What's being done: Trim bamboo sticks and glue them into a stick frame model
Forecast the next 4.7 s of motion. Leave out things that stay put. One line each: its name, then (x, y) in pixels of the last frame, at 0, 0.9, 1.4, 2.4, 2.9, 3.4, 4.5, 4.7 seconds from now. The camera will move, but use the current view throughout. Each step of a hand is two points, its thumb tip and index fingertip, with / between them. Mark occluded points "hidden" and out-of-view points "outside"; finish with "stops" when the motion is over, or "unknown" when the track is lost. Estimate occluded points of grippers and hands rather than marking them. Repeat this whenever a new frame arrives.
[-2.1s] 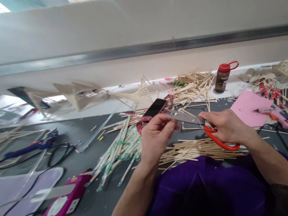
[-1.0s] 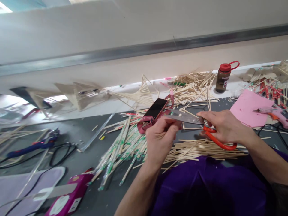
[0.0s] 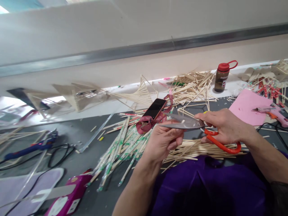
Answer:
red-handled scissors: (202, 125) (201, 121) (200, 122) (196, 120) (195, 119) (186, 116) (155, 75) (138, 72)
bamboo stick: (183, 122) (182, 117) (185, 119) (181, 116) (179, 115) (158, 116) (84, 93) (58, 99)
left hand: (187, 129)/(183, 133) (178, 123)/(180, 127) (181, 124)/(181, 132) unknown

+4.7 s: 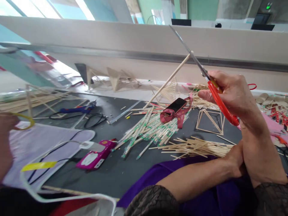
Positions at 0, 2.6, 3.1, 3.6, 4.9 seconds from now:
red-handled scissors: (207, 77) hidden (249, 106) (232, 110) (216, 116)
bamboo stick: (167, 81) hidden (208, 109) (203, 108) (210, 109)
left hand: (258, 145)/(264, 146) (259, 179)/(255, 180) outside/(253, 206) (206, 113)/(208, 101) (209, 110)/(209, 113)

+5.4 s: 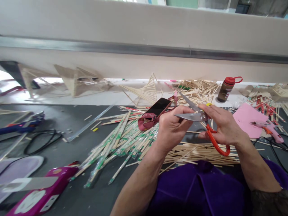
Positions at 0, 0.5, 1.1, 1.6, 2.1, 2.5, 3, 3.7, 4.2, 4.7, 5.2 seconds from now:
red-handled scissors: (204, 119) (204, 119) (207, 119) (208, 118) (209, 119) (210, 121) (208, 118) (207, 117) (210, 120) stops
bamboo stick: (196, 112) (192, 113) (193, 112) (193, 108) (194, 111) (193, 113) (192, 107) (195, 110) (195, 113) (193, 109) (193, 111)
left hand: (192, 117)/(195, 117) (196, 115)/(191, 119) (197, 116)/(191, 119) (190, 112)/(192, 115) (198, 114)/(190, 122) (197, 117)/(192, 123) (189, 110)/(190, 114) (191, 112)/(190, 116) (199, 116)/(193, 119) (192, 112)/(191, 112) (193, 113)/(192, 115)
right hand: (196, 137)/(196, 108) (201, 131)/(198, 111) (206, 127)/(199, 112) (205, 127)/(200, 111) (209, 128)/(200, 115) (211, 128)/(201, 116) (205, 127)/(200, 114) (200, 130)/(200, 108) (203, 138)/(201, 113) (201, 132)/(201, 112) (201, 135)/(201, 115)

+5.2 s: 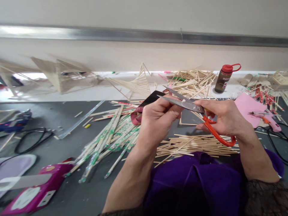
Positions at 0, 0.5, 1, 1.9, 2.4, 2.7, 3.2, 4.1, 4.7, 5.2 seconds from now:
bamboo stick: (183, 102) (183, 102) (184, 101) (187, 107) (186, 102) (186, 99) (187, 101) (184, 97) (184, 101) (183, 96)
left hand: (184, 104)/(183, 106) (187, 106)/(182, 111) (184, 105)/(183, 107) (193, 112)/(184, 115) (192, 111)/(186, 110) (186, 104)/(183, 108) (190, 104)/(184, 113) (182, 102)/(181, 106) (189, 107)/(183, 111) (184, 101)/(180, 105)
right hand: (194, 127)/(194, 107) (196, 127)/(196, 111) (192, 129)/(194, 108) (198, 132)/(194, 109) (196, 127)/(195, 106) (194, 125)/(195, 103) (198, 128)/(196, 106) (193, 123)/(196, 105) (198, 128)/(196, 108) (194, 122)/(197, 108)

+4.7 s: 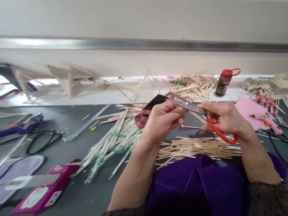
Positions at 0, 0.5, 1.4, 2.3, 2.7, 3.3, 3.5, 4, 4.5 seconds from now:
left hand: (191, 110)/(185, 113) (186, 104)/(182, 108) (183, 105)/(182, 111) (189, 110)/(184, 116) (188, 105)/(185, 109) (189, 106)/(185, 113) (192, 109)/(186, 113) (194, 114)/(186, 117) (186, 104)/(185, 109)
right hand: (199, 130)/(197, 111) (196, 124)/(198, 111) (191, 130)/(193, 105) (198, 131)/(198, 115) (198, 125)/(198, 111) (198, 130)/(198, 114) (200, 130)/(199, 114) (202, 133)/(199, 113) (197, 125)/(198, 109)

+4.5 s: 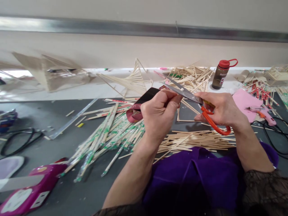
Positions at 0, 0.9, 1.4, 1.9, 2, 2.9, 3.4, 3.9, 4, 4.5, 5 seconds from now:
red-handled scissors: (200, 103) (201, 105) (200, 102) (197, 104) (197, 104) (199, 107) (200, 103) (201, 104) (202, 104) (203, 105) (204, 107)
bamboo stick: (181, 90) (184, 98) (184, 93) (183, 94) (183, 94) (183, 100) (184, 95) (185, 93) (185, 94) (185, 97) (185, 100)
left hand: (180, 96)/(179, 102) (189, 106)/(182, 111) (186, 99)/(181, 106) (178, 98)/(180, 99) (178, 98)/(180, 99) (188, 103)/(180, 110) (189, 100)/(182, 106) (183, 98)/(181, 107) (185, 98)/(181, 109) (191, 106)/(185, 110) (191, 108)/(182, 113)
right hand: (192, 118)/(194, 102) (195, 127)/(191, 101) (192, 119)/(192, 99) (186, 122)/(189, 98) (186, 123)/(189, 99) (193, 127)/(190, 103) (194, 119)/(195, 100) (192, 122)/(193, 100) (193, 124)/(193, 100) (197, 126)/(193, 101) (199, 127)/(194, 103)

